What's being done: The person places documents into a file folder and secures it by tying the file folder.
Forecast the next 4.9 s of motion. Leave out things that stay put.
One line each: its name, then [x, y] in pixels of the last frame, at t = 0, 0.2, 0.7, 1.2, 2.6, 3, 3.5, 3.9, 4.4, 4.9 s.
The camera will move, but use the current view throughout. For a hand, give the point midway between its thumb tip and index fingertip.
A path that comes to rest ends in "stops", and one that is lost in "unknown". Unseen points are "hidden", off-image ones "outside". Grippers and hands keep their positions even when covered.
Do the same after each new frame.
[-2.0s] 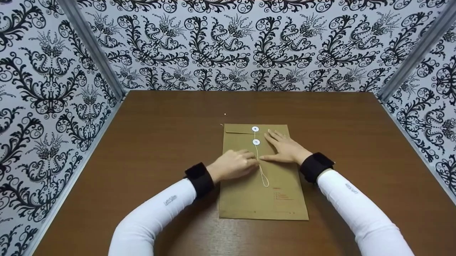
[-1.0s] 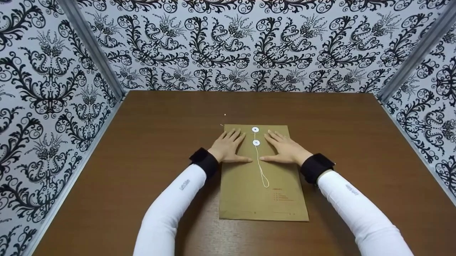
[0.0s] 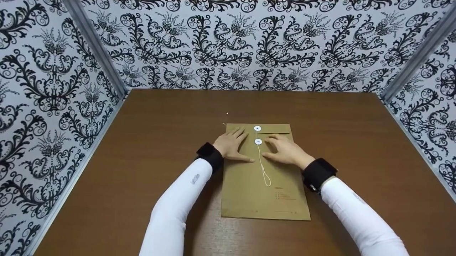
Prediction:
white closure string: [261, 165] [261, 165] [261, 166] [263, 165] [267, 164] [267, 164] [268, 162] [271, 161] [280, 149] [278, 136]
right hand: [265, 149] [265, 156] [263, 172] [268, 171] [270, 168] [270, 168] [271, 165] [274, 165] [286, 153] [282, 136]

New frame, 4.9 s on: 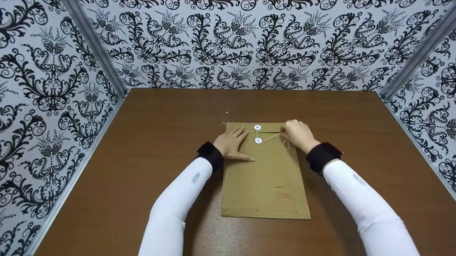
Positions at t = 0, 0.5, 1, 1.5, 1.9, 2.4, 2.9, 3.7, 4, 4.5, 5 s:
white closure string: [278, 135] [274, 133] [269, 130] [264, 128] [261, 129] [258, 130] [255, 130] [259, 130] stops
right hand: [283, 135] [279, 132] [274, 129] [268, 126] [263, 124] [257, 125] [255, 126] [259, 124] [266, 127] [272, 137] [272, 141]

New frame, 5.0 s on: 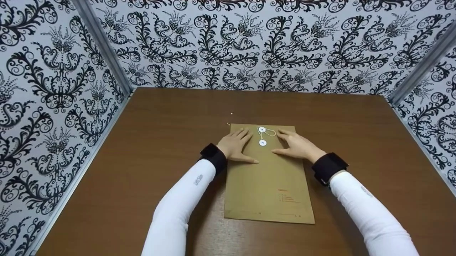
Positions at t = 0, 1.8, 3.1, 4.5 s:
white closure string: [266, 132] hidden [255, 133] [256, 152]

